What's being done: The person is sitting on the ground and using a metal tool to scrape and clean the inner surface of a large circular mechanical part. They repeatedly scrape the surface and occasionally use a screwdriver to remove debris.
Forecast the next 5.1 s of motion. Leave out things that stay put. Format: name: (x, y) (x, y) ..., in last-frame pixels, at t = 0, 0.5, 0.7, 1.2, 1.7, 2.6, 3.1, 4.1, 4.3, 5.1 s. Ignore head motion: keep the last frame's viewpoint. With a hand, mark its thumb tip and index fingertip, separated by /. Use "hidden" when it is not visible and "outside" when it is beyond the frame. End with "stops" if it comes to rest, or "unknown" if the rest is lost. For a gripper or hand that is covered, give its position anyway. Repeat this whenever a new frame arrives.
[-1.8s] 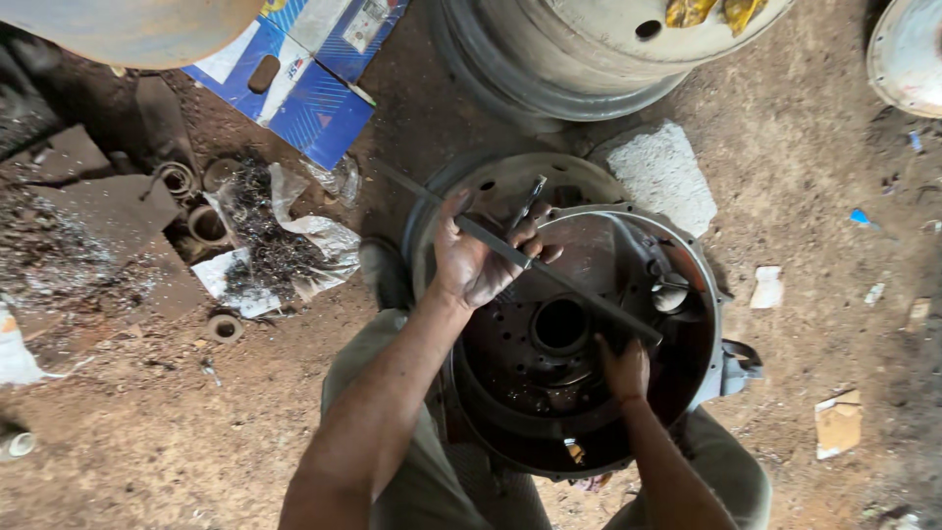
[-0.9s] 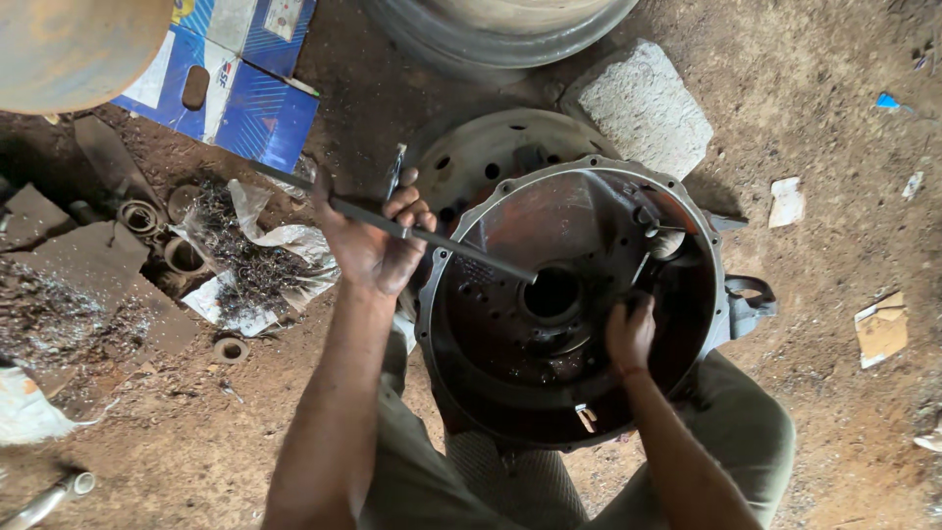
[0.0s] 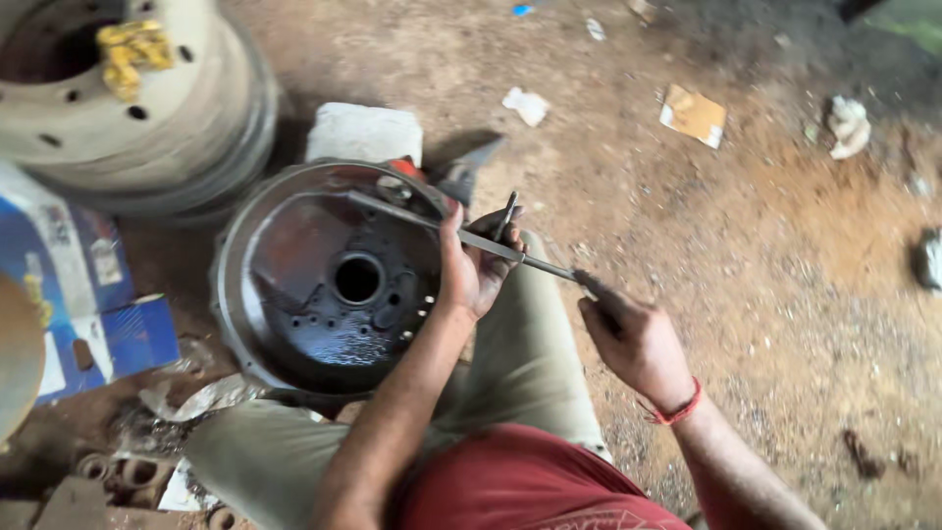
long metal tap wrench with tap: (483, 243) (570, 248) (576, 248) (583, 249) (588, 247) (598, 234) (623, 263) (631, 218) (623, 256) (596, 254)
dark-handled screwdriver: (586, 280) (691, 283) (669, 275) (675, 277) (671, 274) (671, 267) (659, 268) (689, 261) (726, 274) (673, 274)
left hand: (451, 207)/(516, 214) (539, 186)/(608, 221) (546, 185)/(590, 223) (559, 196)/(597, 235) (586, 205)/(597, 231) (628, 230)/(610, 237) (654, 253)/(635, 245) (662, 219)/(638, 234) (671, 281)/(630, 243) (599, 273)/(641, 187)
right hand: (588, 307)/(584, 274) (682, 296)/(676, 264) (670, 305)/(663, 266) (682, 289)/(669, 263) (681, 299)/(669, 272) (676, 290)/(664, 257) (657, 285)/(656, 255) (696, 270)/(688, 261) (717, 274)/(701, 277) (678, 301)/(670, 263)

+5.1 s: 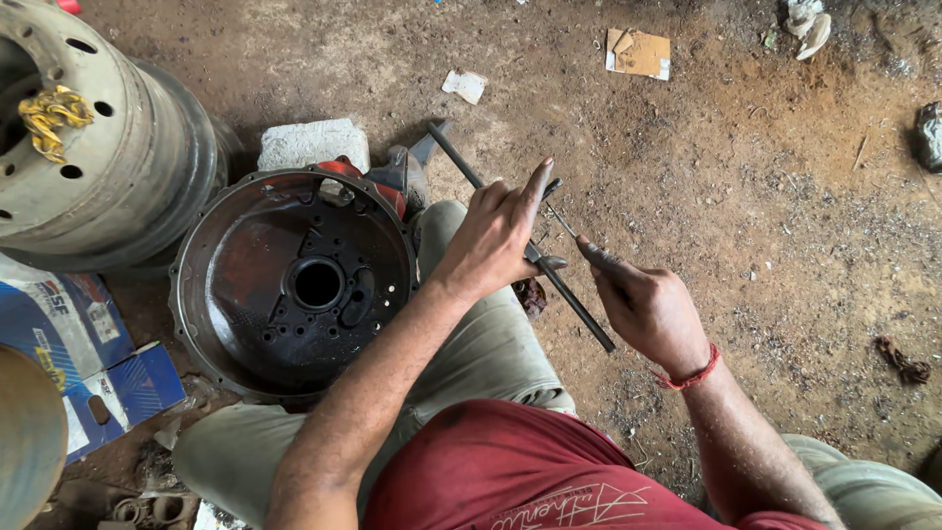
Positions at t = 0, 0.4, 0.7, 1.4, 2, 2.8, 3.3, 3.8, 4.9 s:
long metal tap wrench with tap: (515, 236) (512, 231) (509, 234) (525, 240) (531, 213) (519, 202) (525, 206) (529, 225) (495, 236)
dark-handled screwdriver: (587, 249) (587, 249) (675, 195) (641, 210) (627, 225) (605, 247) (614, 241) (611, 238) (599, 238)
left hand: (532, 253)/(538, 160) (529, 252)/(540, 163) (528, 256)/(538, 167) (578, 275)/(537, 203) (511, 167)/(528, 187) (544, 190)/(534, 196) (551, 201)/(534, 203) (558, 218)/(532, 212) (476, 188)/(510, 215)
right hand: (597, 277)/(581, 237) (599, 266)/(581, 242) (671, 203)/(665, 176) (635, 219)/(629, 192) (632, 232)/(642, 195) (599, 267)/(600, 234) (607, 261)/(604, 230) (615, 245)/(610, 223) (592, 256)/(595, 225)

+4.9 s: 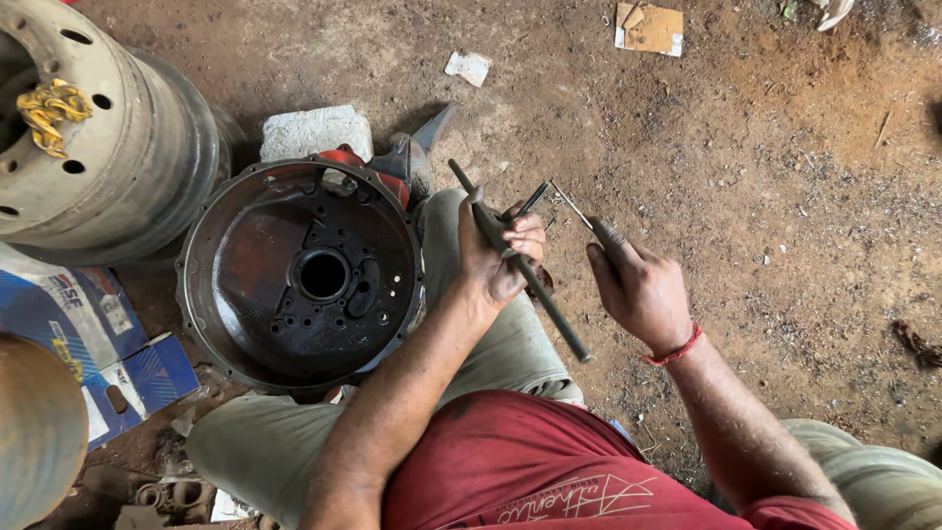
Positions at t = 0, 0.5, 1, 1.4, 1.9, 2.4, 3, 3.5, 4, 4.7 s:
long metal tap wrench with tap: (495, 233) (505, 228) (488, 195) (499, 185) (482, 166) (285, 323) (323, 425) (338, 405) (314, 290) (270, 268)
dark-handled screwdriver: (601, 234) (628, 239) (610, 247) (606, 246) (698, 218) hidden hidden (451, 236) hidden hidden
left hand: (475, 184)/(510, 210) (546, 247)/(548, 180) (513, 217)/(526, 209) (508, 212)/(507, 199) (494, 193)/(492, 185) (233, 301)/(279, 308) (282, 419)/(309, 414) (299, 402)/(330, 386) (286, 305)/(319, 277) (351, 297)/(363, 294)
right hand: (593, 252)/(596, 221) (620, 251)/(628, 210) (608, 280)/(605, 237) (611, 274)/(598, 235) (694, 239)/(688, 207) (612, 73)/(605, 53) (404, 46)/(400, 21) (444, 245)/(453, 233) (336, 311)/(311, 282) (279, 274)/(258, 266)

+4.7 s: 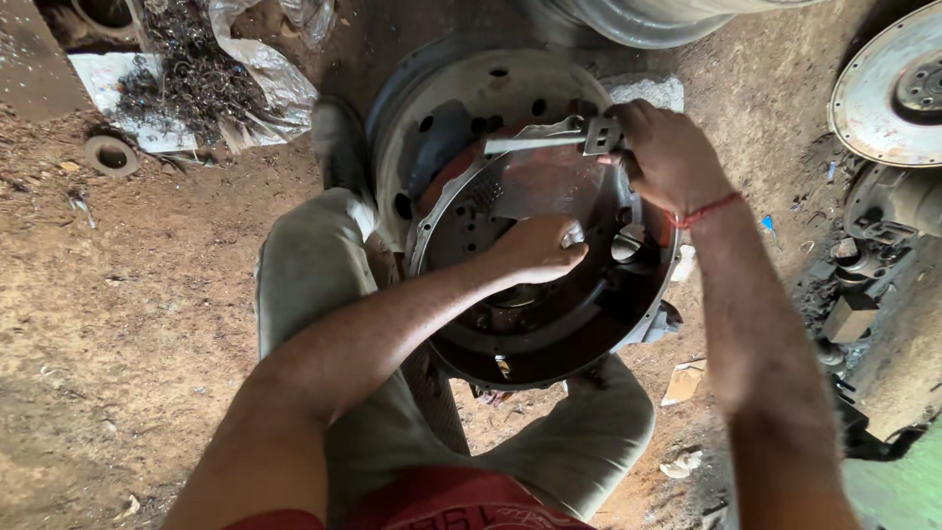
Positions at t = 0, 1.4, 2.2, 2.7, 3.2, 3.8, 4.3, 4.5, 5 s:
left hand: (581, 249)/(571, 248) (539, 149)/(539, 93) (554, 223)/(534, 208) (575, 205)/(553, 216) (578, 176)/(566, 143) (549, 153)/(536, 134) (583, 184)/(576, 163) (565, 163)/(559, 151) (571, 101)/(562, 74)
right hand: (607, 156)/(611, 120) (601, 177)/(629, 147) (588, 156)/(621, 140) (622, 153)/(606, 120) (620, 152)/(607, 122) (592, 166)/(617, 124) (620, 129)/(631, 117) (598, 145)/(628, 101) (624, 160)/(623, 118)

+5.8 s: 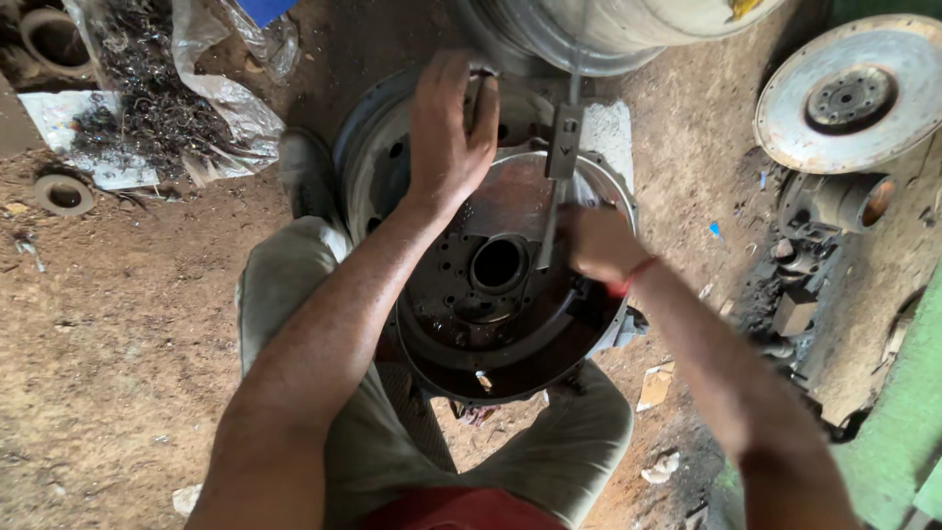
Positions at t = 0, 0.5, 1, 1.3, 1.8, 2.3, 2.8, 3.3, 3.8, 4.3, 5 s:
long metal tap wrench with tap: (565, 141) (560, 144) (568, 150) (577, 150) (555, 145) (568, 157) (561, 158) (557, 154) (560, 164) stops
left hand: (491, 73)/(485, 62) (463, 48)/(466, 55) (458, 53)/(462, 49) (459, 49)/(464, 51) (485, 67)/(489, 54) (469, 61)/(478, 48) (466, 67)/(475, 59) (463, 62)/(473, 60) stops
right hand: (570, 235)/(566, 209) (590, 223)/(575, 207) (545, 206)/(505, 171) (539, 214)/(526, 193) (583, 206)/(584, 189) (544, 238)/(486, 210) (520, 179)/(518, 124) (547, 151)/(563, 138) (560, 135)/(564, 102) (500, 164)/(516, 121) (528, 140)/(538, 102)

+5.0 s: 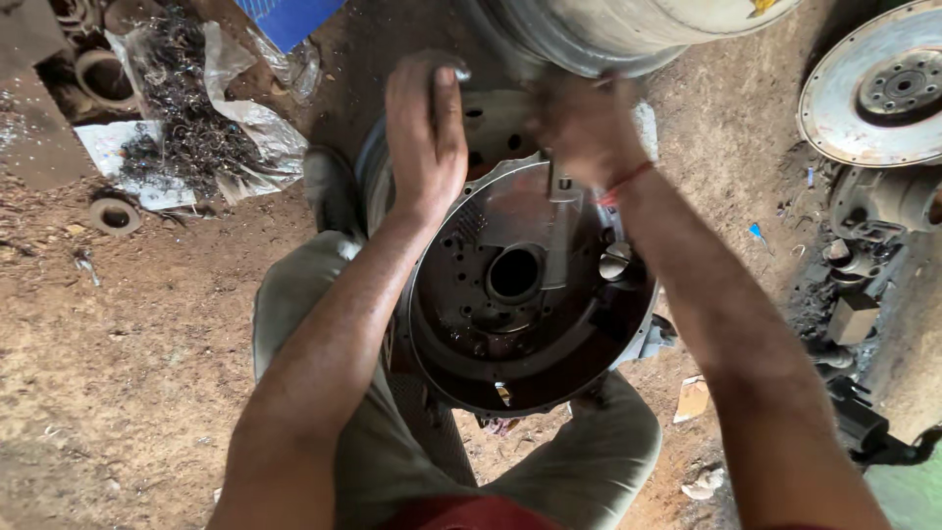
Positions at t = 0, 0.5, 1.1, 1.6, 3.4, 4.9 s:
long metal tap wrench with tap: (564, 171) (552, 157) (539, 150) (550, 147) (515, 183) (522, 166)
left hand: (444, 76)/(454, 77) (477, 103)/(470, 112) (560, 192)/(570, 219) (530, 199)/(529, 233) (542, 31)/(515, 46) outside
right hand: (527, 146)/(536, 107) (568, 229)/(576, 233) (506, 58)/(517, 48) (568, 109)/(580, 43) (511, 253)/(494, 257) (532, 239)/(539, 271)

